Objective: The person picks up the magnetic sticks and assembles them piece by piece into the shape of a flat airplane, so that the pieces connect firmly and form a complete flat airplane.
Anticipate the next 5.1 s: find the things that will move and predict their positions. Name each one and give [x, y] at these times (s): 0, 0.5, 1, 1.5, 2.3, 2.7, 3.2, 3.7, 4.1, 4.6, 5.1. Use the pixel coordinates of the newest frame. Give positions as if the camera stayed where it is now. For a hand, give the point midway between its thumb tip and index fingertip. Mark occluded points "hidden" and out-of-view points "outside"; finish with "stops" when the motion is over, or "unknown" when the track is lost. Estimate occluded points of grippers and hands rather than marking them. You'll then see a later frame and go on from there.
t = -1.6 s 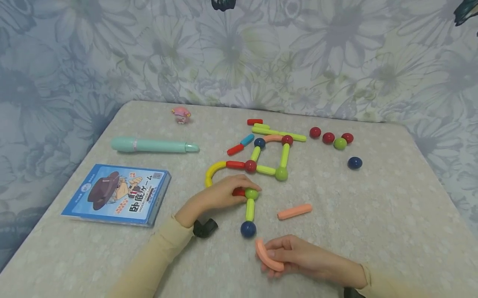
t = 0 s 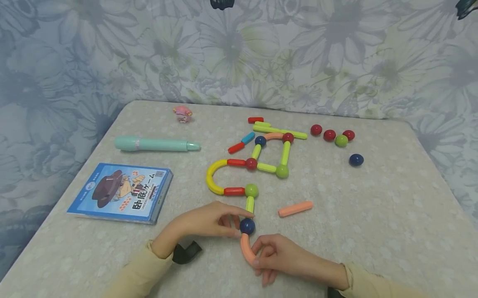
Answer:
curved peach magnetic stick: [247, 252] [251, 246] [251, 245] [251, 241] stops
dark blue magnetic ball: [356, 160] [356, 160] [356, 160] [356, 160] [353, 161] [285, 232] [271, 246] [271, 244] stops
left hand: [240, 225] [245, 221] [246, 218] [244, 217] [245, 219] [244, 216] [243, 215] [243, 226] [246, 241] [252, 241] [251, 241]
right hand: [245, 260] [249, 255] [250, 253] [295, 194] [343, 160] [279, 229] [263, 249] [264, 245] [264, 243] unknown

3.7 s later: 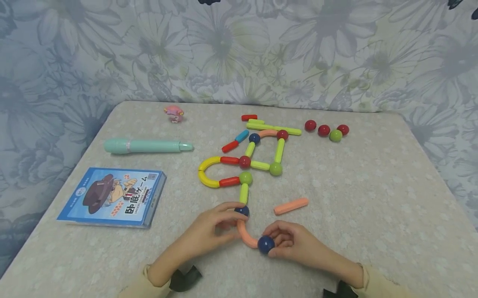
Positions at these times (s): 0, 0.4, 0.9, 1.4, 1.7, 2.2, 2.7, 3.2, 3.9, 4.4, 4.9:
straight peach magnetic stick: [291, 206] [291, 206] [291, 206] [291, 206] [283, 209] [288, 196] [272, 213] stops
left hand: [238, 226] [242, 241] [248, 241] [247, 241] [247, 243] [247, 243] [247, 242] [247, 240] [259, 238] [262, 241] [263, 241]

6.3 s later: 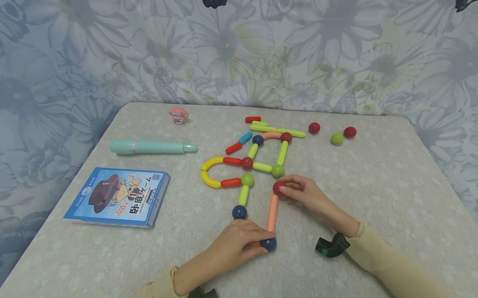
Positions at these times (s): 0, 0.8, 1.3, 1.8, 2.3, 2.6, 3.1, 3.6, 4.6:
short light blue magnetic stick: [246, 137] [246, 137] [246, 137] [246, 137] [246, 137] [243, 141] [241, 134] [263, 166] [260, 184]
left hand: [266, 243] [271, 237] [271, 226] [272, 225] [272, 226] [273, 226] [272, 225] [272, 225] [273, 229]
right hand: [274, 185] [272, 186] [271, 186] [273, 121] [246, 120] [235, 139] [233, 135] [251, 158] [252, 183]

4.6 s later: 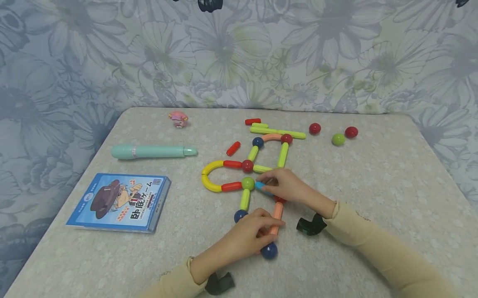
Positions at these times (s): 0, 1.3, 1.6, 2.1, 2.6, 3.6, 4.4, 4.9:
long lime green magnetic stick: [294, 134] [294, 134] [294, 134] [292, 134] [300, 131] [305, 177] [298, 182] [298, 183]
right hand: [252, 185] [307, 157] [301, 135] [288, 136] [292, 138] [301, 179] [295, 183] [271, 121]

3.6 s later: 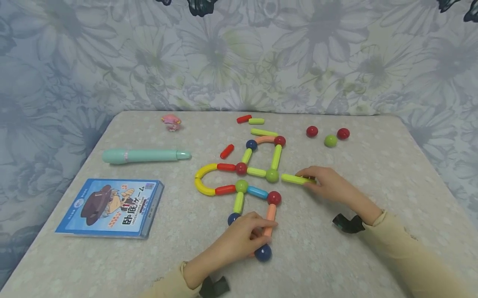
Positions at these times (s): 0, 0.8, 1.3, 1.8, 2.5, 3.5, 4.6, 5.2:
straight peach magnetic stick: [270, 223] [270, 222] [270, 222] [267, 222] [271, 222] [265, 235] stops
long lime green magnetic stick: [297, 180] [291, 184] stops
long lime green magnetic stick: [264, 132] [264, 132] [264, 132] [265, 129] [298, 204] [291, 204] [291, 205] [287, 207]
left hand: [267, 232] [268, 232] [268, 233] [268, 234] [268, 233] [237, 204] [216, 199] [211, 198]
right hand: [294, 181] [288, 185] [264, 124] [262, 129] [291, 205] [285, 206] [285, 207] [281, 209]

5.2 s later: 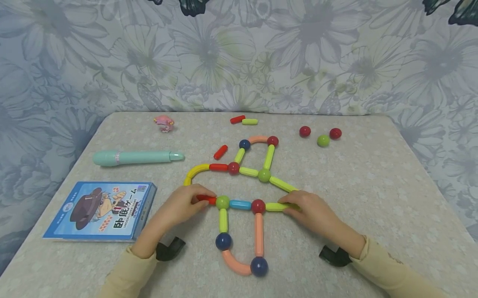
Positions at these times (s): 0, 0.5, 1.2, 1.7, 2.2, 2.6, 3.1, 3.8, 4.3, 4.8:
lime green magnetic ball: [323, 141] [323, 141] [323, 141] [323, 141] [323, 141] [323, 141] [323, 141] [309, 189] [300, 199] [298, 199]
left hand: [205, 199] [187, 174] [181, 171] [237, 197] [248, 206] stops
right hand: [276, 209] [277, 209] [269, 207] [275, 207] [280, 203] [293, 192] [322, 142] [302, 186] [292, 198] [290, 200]

